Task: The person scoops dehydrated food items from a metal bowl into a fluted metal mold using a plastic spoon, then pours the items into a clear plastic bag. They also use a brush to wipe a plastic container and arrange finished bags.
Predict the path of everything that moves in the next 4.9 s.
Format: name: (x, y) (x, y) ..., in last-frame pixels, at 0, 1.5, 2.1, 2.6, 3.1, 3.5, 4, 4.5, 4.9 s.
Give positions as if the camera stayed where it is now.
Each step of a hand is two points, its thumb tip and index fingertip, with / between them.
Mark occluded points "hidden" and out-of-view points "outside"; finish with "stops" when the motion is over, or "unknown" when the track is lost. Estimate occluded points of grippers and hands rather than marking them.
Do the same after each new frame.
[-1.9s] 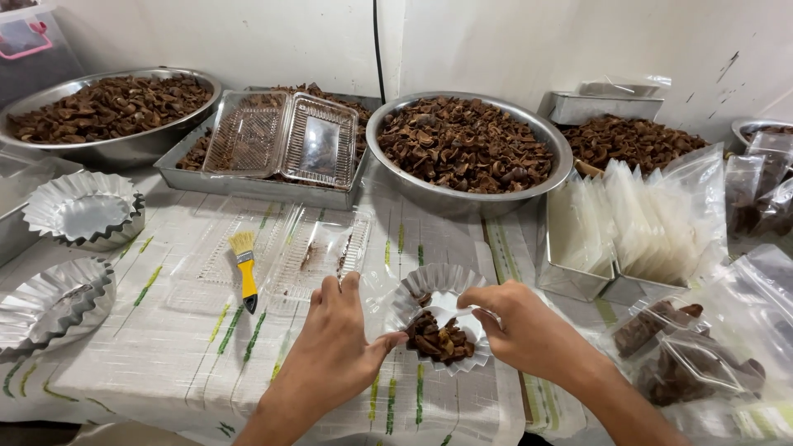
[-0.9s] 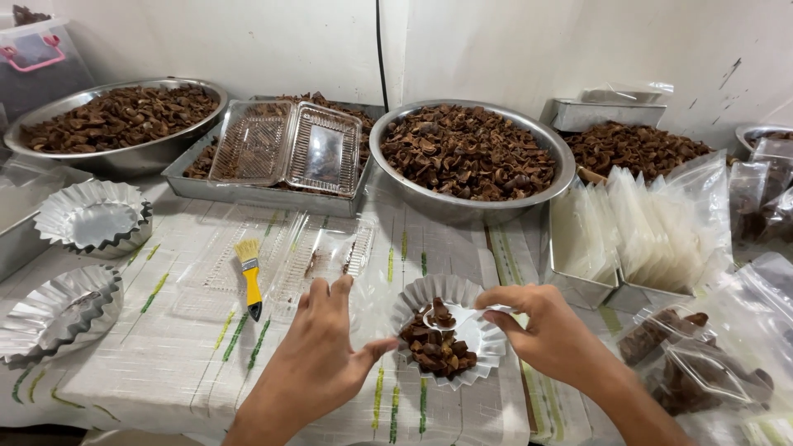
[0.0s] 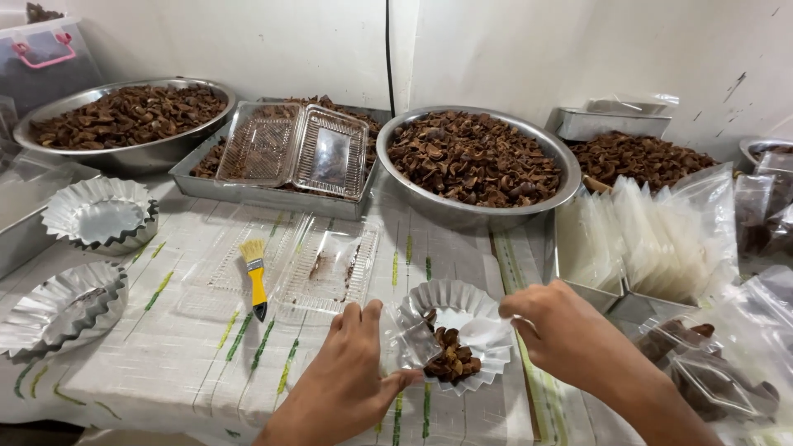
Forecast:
white plastic spoon: (491, 328) (485, 358) (487, 350) (467, 349) (495, 332) (419, 333) (473, 316) (457, 339) (457, 340)
small clear plastic bag: (399, 344) (398, 339) (410, 329) (376, 317) (388, 342) (401, 340) (383, 327) (375, 326) (378, 319)
left hand: (420, 383)/(385, 312) (463, 371)/(418, 295) (461, 363)/(414, 291) (409, 348)/(361, 285) (414, 379)/(372, 310) (425, 375)/(404, 363) (413, 358)/(357, 298) (409, 355)/(354, 296) (414, 354)/(362, 298)
right hand: (519, 324)/(502, 330) (483, 356)/(482, 359) (478, 354)/(473, 356) (476, 352)/(466, 345) (496, 333)/(484, 333) (448, 327)/(432, 331) (511, 328)/(487, 319) (476, 345)/(458, 335) (476, 347)/(461, 337)

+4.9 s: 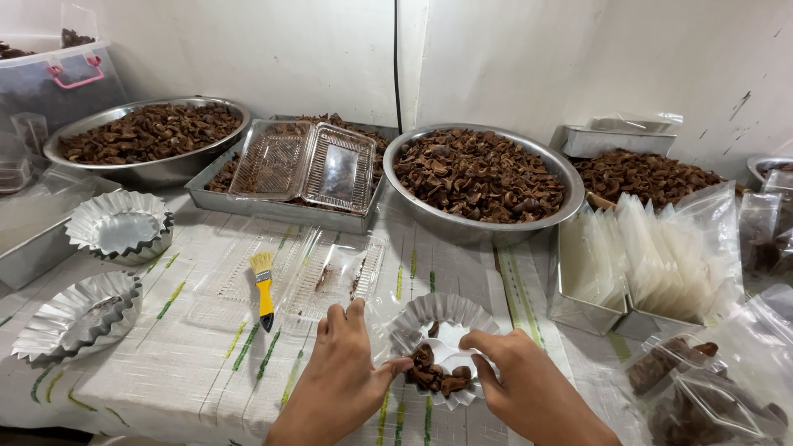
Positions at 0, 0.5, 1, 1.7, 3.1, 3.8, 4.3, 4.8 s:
white plastic spoon: (458, 354) (461, 355) (470, 356) (469, 331) (484, 374) (459, 361) (472, 350) (415, 354)
small clear plastic bag: (380, 332) (383, 331) (382, 328) (390, 349) (404, 357) (385, 349) (375, 347) (389, 359)
left hand: (415, 368)/(365, 311) (420, 364)/(372, 315) (416, 358)/(372, 296) (414, 392)/(378, 310) (422, 397)/(387, 312) (409, 379)/(370, 318) (399, 374)/(365, 310) (410, 391)/(373, 317)
right hand: (477, 362)/(463, 352) (475, 364)/(462, 356) (477, 364)/(464, 362) (475, 344)/(451, 332) (493, 379)/(481, 379) (470, 374)/(460, 362) (481, 357)/(470, 356) (453, 355)/(430, 348)

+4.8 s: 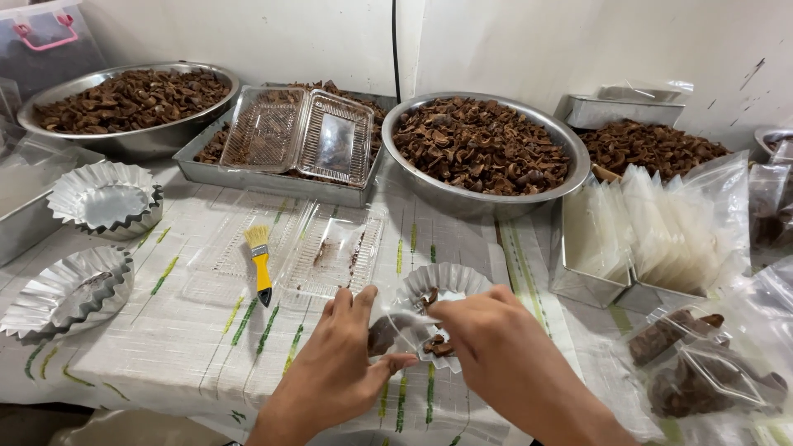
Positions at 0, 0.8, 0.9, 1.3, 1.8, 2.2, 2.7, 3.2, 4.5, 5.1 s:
white plastic spoon: (419, 326) (457, 290) (455, 295) (453, 318) (455, 326) (452, 328) (456, 330) (489, 309) (462, 329) (455, 337)
small clear plastic bag: (392, 332) (385, 316) (386, 316) (384, 316) (383, 316) (386, 313) (392, 311) (381, 323) (390, 328) (389, 326)
left hand: (413, 362)/(375, 290) (407, 348)/(366, 289) (409, 346)/(365, 287) (411, 345)/(365, 285) (411, 345)/(360, 280) (410, 347)/(367, 278) (419, 337)/(371, 274) (405, 355)/(370, 292) (419, 358)/(375, 289) (420, 356)/(370, 287)
right hand: (458, 327)/(435, 320) (513, 294)/(467, 284) (504, 295)/(461, 283) (489, 314)/(460, 310) (490, 339)/(463, 323) (489, 346)/(459, 325) (484, 341)/(459, 328) (512, 319)/(481, 303) (501, 331)/(474, 327) (487, 347)/(463, 343)

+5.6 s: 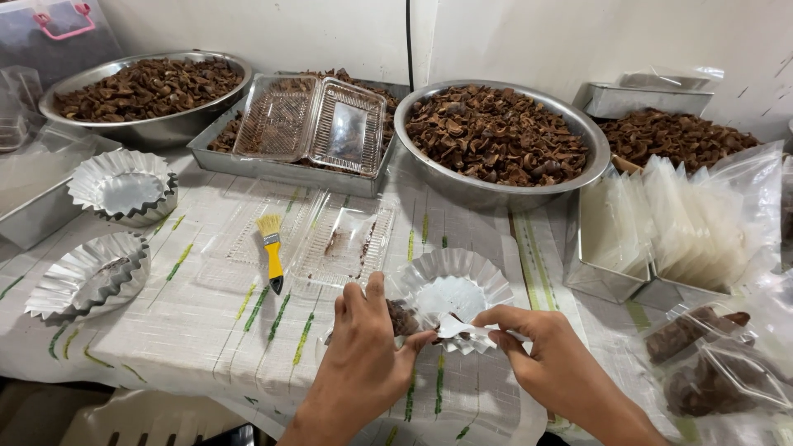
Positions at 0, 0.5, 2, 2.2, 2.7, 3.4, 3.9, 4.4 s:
white plastic spoon: (465, 328) (494, 297) (478, 321) (476, 307) (463, 330) (465, 331) (465, 333) (492, 318)
left hand: (430, 342)/(383, 275) (418, 343)/(376, 277) (419, 340)/(363, 276) (421, 342)/(363, 277) (421, 341)/(368, 279) (426, 345)/(377, 281) (427, 339)/(377, 278) (416, 350)/(375, 279)
right hand: (496, 339)/(472, 333) (524, 313)/(498, 304) (516, 329)/(486, 324) (518, 315)/(489, 300) (515, 344)/(477, 321) (509, 344)/(474, 328) (501, 342)/(468, 334) (524, 330)/(493, 318)

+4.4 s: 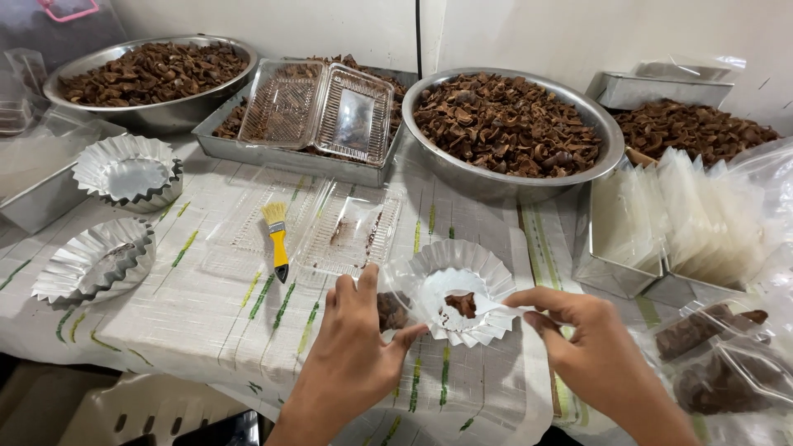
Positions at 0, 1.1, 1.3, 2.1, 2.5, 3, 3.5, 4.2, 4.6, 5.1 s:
white plastic spoon: (499, 310) (469, 311) (473, 311) (450, 299) (512, 329) (521, 392) hidden hidden hidden hidden
small clear plastic bag: (393, 305) (405, 317) (406, 314) (414, 326) (412, 360) (489, 374) (528, 379) (551, 371) (544, 372) (557, 366)
left hand: (422, 341)/(381, 269) (435, 344)/(386, 282) (434, 347)/(382, 281) (446, 356)/(389, 284) (450, 408)/(425, 314) (507, 429)/(507, 332) (531, 415)/(514, 337) (476, 367)/(471, 381) (474, 378)/(481, 400) (488, 365)/(482, 389)
right hand: (533, 323)/(501, 310) (516, 307)/(483, 302) (513, 308)/(484, 309) (528, 292)/(484, 288) (529, 378)/(529, 371) (485, 394)/(467, 362) (534, 421)/(535, 408) unknown

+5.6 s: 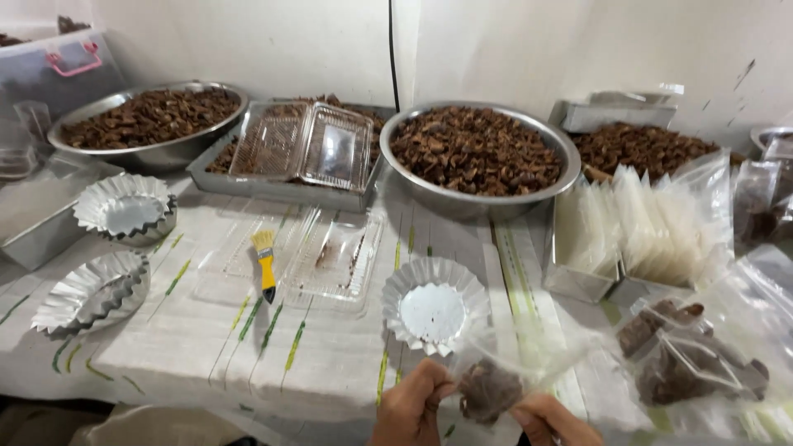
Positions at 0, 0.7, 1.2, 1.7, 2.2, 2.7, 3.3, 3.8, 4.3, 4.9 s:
round fluted metal mold: (435, 307) (435, 307) (435, 307) (435, 310) (435, 310) (434, 311) (413, 317) (341, 226) (321, 207) (328, 209)
white plastic spoon: hidden hidden (658, 431) (450, 390) (230, 348) (220, 267) (259, 163) (350, 183) (308, 235) (329, 225)
small clear plastic bag: (502, 377) (556, 404) (630, 340) (603, 328) stops
yellow-handled brush: (265, 264) (265, 264) (265, 264) (265, 264) (265, 264) (254, 243) (283, 197) (370, 198) (315, 229) (333, 239)
left hand: (445, 378)/(442, 400) (477, 406)/(476, 397) (384, 320)/(387, 314) (399, 310)/(393, 297) (390, 310)/(378, 298) (387, 311)/(376, 294) (373, 315)/(364, 292) (298, 226)/(305, 221) (286, 225)/(285, 202) (280, 226)/(283, 206)
right hand: (522, 417)/(508, 417) (587, 397)/(605, 375) (602, 363)/(635, 346) unknown

